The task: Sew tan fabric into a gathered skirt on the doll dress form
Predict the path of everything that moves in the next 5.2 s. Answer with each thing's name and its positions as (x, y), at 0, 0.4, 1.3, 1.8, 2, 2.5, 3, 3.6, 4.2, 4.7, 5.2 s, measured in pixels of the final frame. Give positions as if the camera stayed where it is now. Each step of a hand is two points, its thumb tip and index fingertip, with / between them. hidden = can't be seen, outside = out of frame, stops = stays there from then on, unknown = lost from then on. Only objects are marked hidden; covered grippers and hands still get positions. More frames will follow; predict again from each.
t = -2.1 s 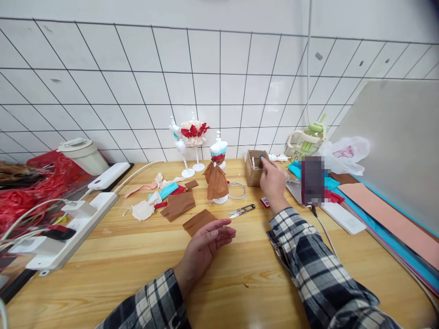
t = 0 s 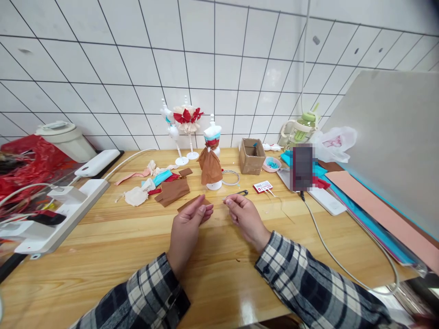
tan fabric piece: (189, 204) (189, 204) (189, 204) (189, 204) (189, 204) (189, 204) (192, 206) (207, 219) (211, 218) (207, 215) (214, 212)
left hand: (207, 205)/(202, 195) (216, 215)/(205, 195) (235, 215)/(236, 212) (235, 216)/(235, 216) (235, 216)/(235, 216) (240, 215)/(237, 211) (228, 207)/(228, 205) (200, 216)/(202, 211) (199, 206)/(196, 206) (202, 203)/(203, 201) (202, 221)/(206, 219)
right hand: (227, 199)/(228, 202) (217, 218)/(210, 212) (243, 195)/(238, 191) (244, 198)/(241, 198) (244, 199)/(240, 197) (245, 199)/(242, 195) (253, 191)/(249, 189) (217, 231)/(213, 230) (218, 227)/(217, 204) (217, 224)/(216, 221) (221, 225)/(221, 225)

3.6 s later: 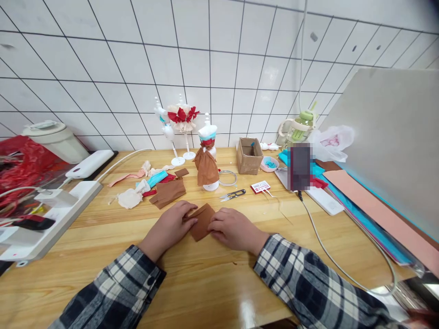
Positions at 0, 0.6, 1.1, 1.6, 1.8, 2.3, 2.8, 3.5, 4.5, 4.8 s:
tan fabric piece: (203, 222) (206, 221) (203, 218) (209, 215) (209, 215) (210, 214) (209, 214) (210, 216) (211, 221) (211, 221)
left hand: (196, 218)/(198, 213) (195, 208)/(192, 208) (198, 205)/(200, 203) (198, 223)/(202, 221) (209, 234)/(211, 229) (212, 235)/(213, 236) (210, 232)/(211, 232) (208, 230)/(207, 233) stops
right hand: (213, 234)/(209, 232) (214, 229)/(213, 205) (213, 226)/(213, 223) (217, 228)/(217, 227) (218, 228)/(217, 226) (218, 233)/(217, 232) (219, 230)/(217, 230) stops

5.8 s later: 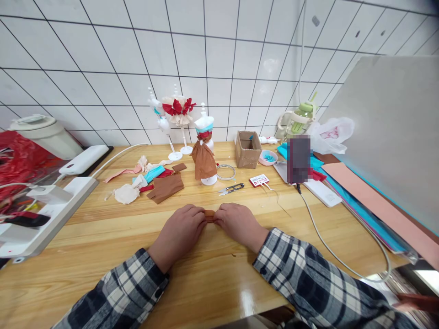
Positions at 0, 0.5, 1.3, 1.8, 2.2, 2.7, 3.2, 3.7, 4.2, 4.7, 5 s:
tan fabric piece: (210, 216) (211, 217) (212, 219) (213, 218) (213, 220) (210, 220) (210, 222) (208, 225) (209, 225) (204, 210) (207, 214)
left hand: (206, 221)/(206, 222) (205, 221)/(206, 222) (205, 222)/(207, 224) (206, 224)/(209, 224) (206, 223)/(212, 223) (208, 221)/(211, 217) (205, 221)/(210, 224) (203, 225)/(211, 228) (205, 226)/(211, 228) (203, 211)/(205, 212) (206, 216)/(209, 216)
right hand: (217, 219)/(218, 223) (217, 220)/(217, 220) (219, 219)/(219, 221) (219, 220)/(216, 218) (219, 220)/(219, 221) (219, 220)/(216, 219) (218, 224)/(214, 223) (235, 192)/(236, 188) (238, 187)/(237, 188) (207, 219)/(210, 213) (207, 217)/(212, 206)

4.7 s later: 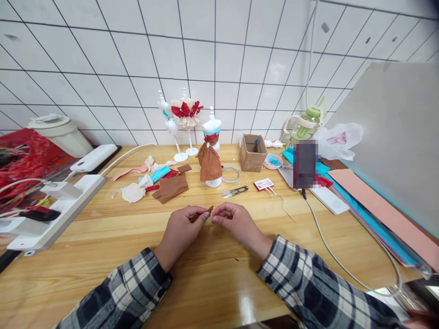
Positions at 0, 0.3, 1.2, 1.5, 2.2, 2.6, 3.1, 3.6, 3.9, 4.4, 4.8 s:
tan fabric piece: (209, 212) (211, 216) (211, 219) (211, 216) (217, 234) (216, 234) (210, 214) (216, 236) (214, 239) (211, 220) (211, 220)
left hand: (208, 213)/(210, 214) (210, 218)/(213, 219) (211, 218)/(214, 221) (210, 216)/(213, 221) (215, 235)/(217, 240) (210, 236)/(215, 241) (208, 215)/(209, 219) (214, 239)/(215, 246) (210, 240)/(214, 245) (211, 219)/(212, 224) (212, 219)/(213, 225)
right hand: (212, 221)/(215, 215) (212, 219)/(217, 208) (211, 218)/(215, 216) (217, 215)/(215, 215) (216, 229)/(220, 232) (218, 228)/(217, 230) (213, 223)/(210, 220) (215, 232)/(216, 233) (216, 234)/(215, 236) (216, 227)/(211, 224) (215, 217)/(212, 212)

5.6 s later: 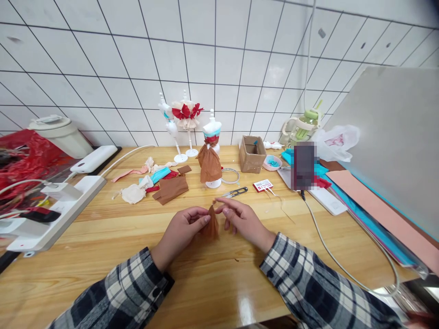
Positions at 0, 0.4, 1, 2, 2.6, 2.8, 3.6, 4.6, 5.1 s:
tan fabric piece: (211, 225) (214, 225) (212, 232) (216, 231) (216, 229) (215, 227) (207, 216) (214, 224) (220, 219)
left hand: (212, 219)/(212, 219) (212, 218)/(211, 219) (210, 215)/(209, 222) (214, 218)/(211, 221) (215, 220)/(209, 219) (212, 216)/(203, 217) (206, 220)/(212, 206) (207, 213)/(215, 217) (217, 225)/(215, 222)
right hand: (223, 210)/(218, 199) (218, 216)/(218, 215) (222, 215)/(221, 215) (218, 219)/(217, 205) (218, 215)/(220, 213) (219, 212)/(221, 211) (226, 211)/(224, 198) (224, 213)/(221, 201) (225, 206)/(224, 204)

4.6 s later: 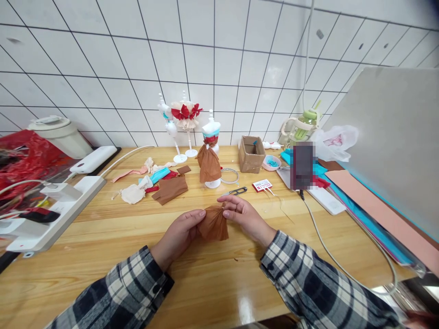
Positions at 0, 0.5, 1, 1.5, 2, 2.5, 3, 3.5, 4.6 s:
tan fabric piece: (213, 224) (219, 218) (220, 214) (223, 201) (219, 186) (222, 181) (222, 181) (221, 182) (216, 179)
doll dress form with tan skirt and blue-red bodice: (211, 154) (211, 154) (211, 154) (209, 161) (208, 166) (213, 166) stops
left hand: (206, 213)/(214, 217) (217, 225)/(215, 222) (207, 204)/(204, 196) (214, 184)/(211, 185) (210, 187)/(208, 178) (211, 189)/(208, 177) (211, 190)/(209, 178) (213, 190)/(211, 173) (214, 192)/(215, 189)
right hand: (223, 213)/(220, 201) (224, 206)/(224, 204) (227, 203)/(224, 198) (229, 191)/(230, 190) (217, 177)/(219, 177) (219, 171)/(222, 172) (219, 171)/(222, 172) (219, 172)/(222, 174) (222, 170)/(230, 151)

